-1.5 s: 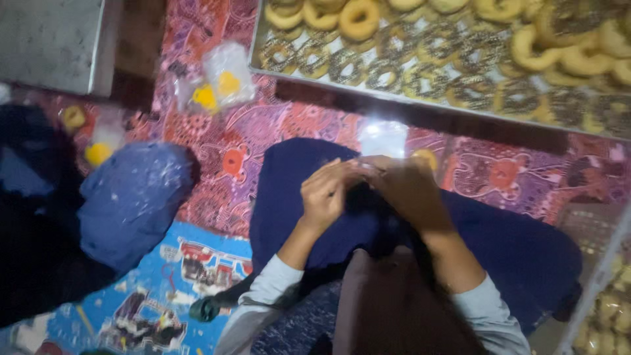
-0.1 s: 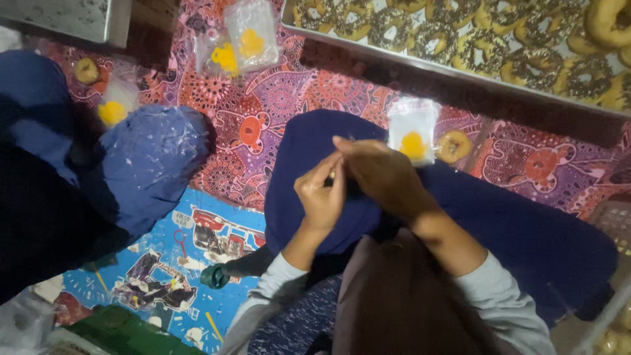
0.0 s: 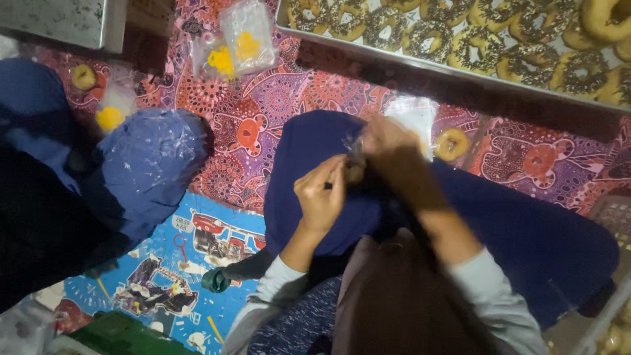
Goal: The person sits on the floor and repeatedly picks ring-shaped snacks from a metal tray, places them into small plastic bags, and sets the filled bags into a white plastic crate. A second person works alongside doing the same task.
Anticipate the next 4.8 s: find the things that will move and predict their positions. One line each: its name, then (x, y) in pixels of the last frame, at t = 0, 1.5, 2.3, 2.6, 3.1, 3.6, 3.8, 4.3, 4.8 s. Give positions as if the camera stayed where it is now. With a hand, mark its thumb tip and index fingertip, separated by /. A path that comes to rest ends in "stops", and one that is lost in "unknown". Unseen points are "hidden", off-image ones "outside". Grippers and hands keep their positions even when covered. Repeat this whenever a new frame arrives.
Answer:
bagged ring snack: (353, 168) (340, 203) (348, 200) (338, 148) (454, 134) (454, 141) (454, 144) (454, 152) (454, 152)
clear bag with yellow logo: hidden hidden hidden hidden hidden (435, 113) (447, 111) (489, 61) (434, 43)
left hand: (338, 164)/(340, 156) (323, 178)/(329, 178) (330, 177)/(332, 176) (321, 161)/(322, 175) (413, 120)/(411, 99) (425, 105)/(431, 71) (435, 91)/(434, 87) (471, 31)/(462, 17) (414, 20)/(436, 18)
right hand: (375, 131)/(375, 132) (362, 179)/(352, 180) (363, 174)/(353, 166) (369, 167)/(367, 166) (473, 129)/(481, 121) (454, 105)/(455, 97) (466, 119)/(467, 111) (546, 47)/(564, 30) (561, 83)/(599, 59)

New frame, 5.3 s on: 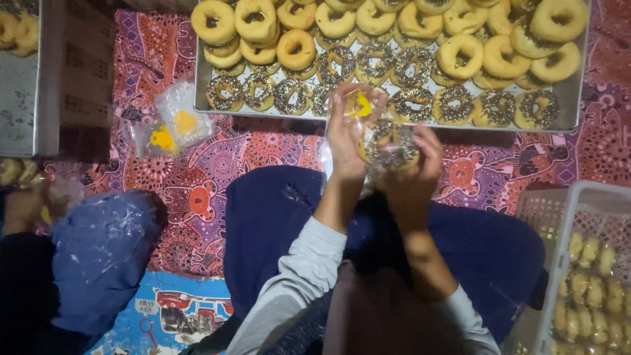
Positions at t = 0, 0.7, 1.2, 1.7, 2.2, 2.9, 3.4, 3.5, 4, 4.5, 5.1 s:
sprinkled ring snack: (388, 146) (388, 134) (293, 216) (274, 240) (288, 223) (302, 213) (401, 162) (404, 154) outside hidden hidden
clear bag with yellow logo: (363, 116) (386, 129) (292, 214) (273, 239) (287, 224) (302, 212) (401, 162) (404, 154) outside hidden hidden
left hand: (335, 94)/(355, 87) (405, 160)/(381, 113) (290, 224)/(292, 219) (266, 222)/(269, 217) (265, 236)/(259, 224) (292, 220)/(290, 228) (402, 155)/(398, 143) (406, 148)/(396, 144) (373, 140)/(362, 131) (362, 149)/(365, 145) (395, 137)/(395, 124)
right hand: (380, 158)/(414, 139) (403, 152)/(413, 124) (314, 214)/(310, 204) (273, 230)/(255, 223) (297, 231)/(294, 209) (328, 212)/(330, 214) (407, 163)/(420, 152) (404, 161)/(415, 150) (592, 164)/(608, 152) (614, 160)/outside (417, 159)/(424, 141)

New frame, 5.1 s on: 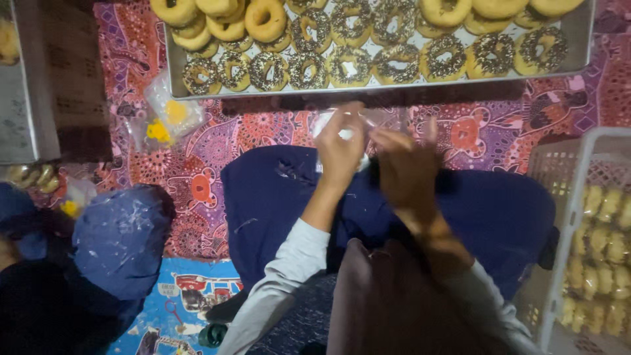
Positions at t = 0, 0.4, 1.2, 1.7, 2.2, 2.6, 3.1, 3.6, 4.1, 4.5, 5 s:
sprinkled ring snack: hidden hidden (383, 130) (358, 106) (301, 203) (300, 219) (295, 208) (280, 190) (399, 145) hidden hidden
clear bag with yellow logo: (367, 123) (355, 105) (328, 85) (353, 100) (300, 200) (299, 216) (295, 208) (280, 190) (399, 145) hidden hidden
clear bag with yellow logo: hidden hidden hidden hidden hidden hidden hidden hidden hidden (352, 140) (389, 122)
left hand: (358, 118)/(355, 105) (338, 92)/(329, 73) (298, 75)/(319, 69) (382, 164)/(333, 106) (276, 197)/(282, 190) (277, 204)/(282, 196) (270, 212)/(260, 204) (259, 207)/(262, 214) (355, 142)/(348, 130) (356, 140)/(344, 121) (386, 147)/(376, 134)
right hand: (378, 140)/(382, 121) (364, 123)/(363, 106) (368, 142)/(383, 116) (352, 129)/(366, 89) (308, 197)/(303, 195) (277, 217)/(263, 201) (293, 211)/(287, 193) (297, 190)/(301, 192) (402, 139)/(405, 133) (362, 130)/(359, 126) (378, 142)/(381, 137)

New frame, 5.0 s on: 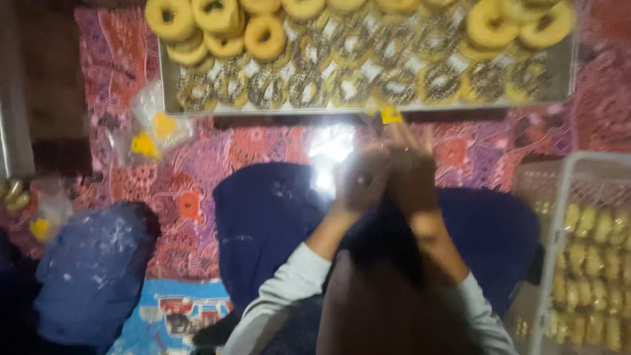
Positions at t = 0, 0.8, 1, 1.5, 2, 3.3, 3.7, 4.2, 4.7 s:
sprinkled ring snack: hidden (479, 90) (386, 127) (329, 163) (293, 228) (303, 251) (295, 252) (297, 250) (298, 234)
clear bag with yellow logo: (388, 128) (349, 86) (370, 112) (331, 160) (293, 223) (304, 243) (296, 248) (297, 245) (297, 232)
left hand: (387, 154)/(376, 141) (313, 85)/(342, 68) (311, 93)/(338, 72) (358, 201)/(350, 180) (278, 198)/(284, 195) (292, 225)/(295, 216) (285, 214)/(290, 211) (283, 228)/(283, 219) (269, 234)/(273, 215)
right hand: (376, 148)/(379, 142) (481, 111)/(506, 55) (386, 153)/(413, 122) (358, 176)/(357, 158) (306, 222)/(302, 219) (327, 233)/(334, 228) (330, 184)/(334, 166) (317, 185)/(319, 175) (311, 228)/(297, 214)

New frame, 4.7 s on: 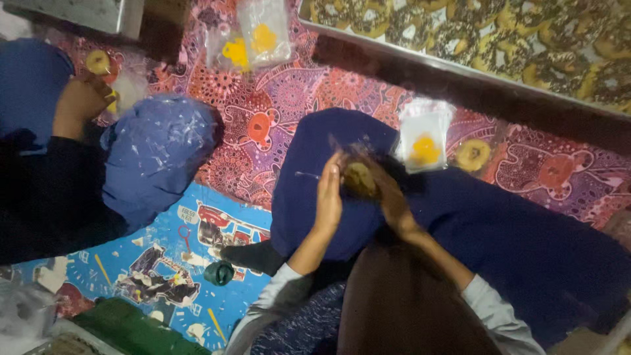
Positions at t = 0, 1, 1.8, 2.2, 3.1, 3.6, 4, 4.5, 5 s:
sprinkled ring snack: (359, 177) (414, 161) hidden hidden hidden hidden (472, 161) stops
clear bag with yellow logo: (359, 176) (414, 161) hidden hidden hidden hidden (472, 161) stops
sprinkled ring snack: outside outside outside outside (541, 109) (422, 145) (332, 195) (351, 178) (312, 168)
clear bag with yellow logo: hidden hidden (445, 112) (515, 86) (506, 89) (416, 138) (334, 190) (357, 170) (317, 159)
left hand: (331, 167)/(340, 151) (393, 171)/(393, 169) (434, 102)/(432, 81) (499, 100)/(502, 75) (450, 51)/(494, 31) (428, 191)/(429, 152) (322, 174)/(328, 170) (333, 171)/(338, 161) (312, 165)/(310, 151)
right hand: (375, 175)/(363, 158) (422, 145)/(420, 146) (469, 113)/(471, 108) (491, 125)/(496, 110) (504, 120)/(561, 93) (441, 164)/(437, 130) (344, 195)/(343, 190) (375, 143)/(371, 122) (348, 176)/(341, 165)

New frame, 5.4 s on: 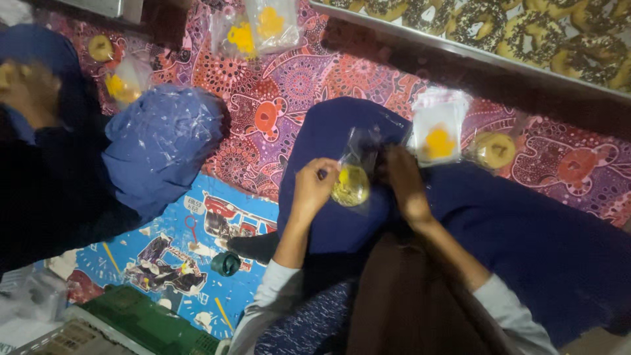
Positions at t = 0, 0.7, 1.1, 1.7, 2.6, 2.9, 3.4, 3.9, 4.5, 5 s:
sprinkled ring snack: (350, 185) (373, 152) (524, 138) outside outside outside outside outside outside outside
clear bag with yellow logo: (353, 177) (364, 152) (511, 140) outside outside outside outside outside outside outside
left hand: (336, 167)/(336, 164) (354, 157)/(351, 164) (501, 135)/(515, 128) (442, 112)/(432, 100) (572, 126)/(573, 117) outside (622, 215)/(585, 185) outside/(630, 209) outside outside
right hand: (388, 156)/(379, 155) (396, 172)/(393, 161) (513, 136)/(514, 135) outside outside outside outside (626, 350)/outside outside outside

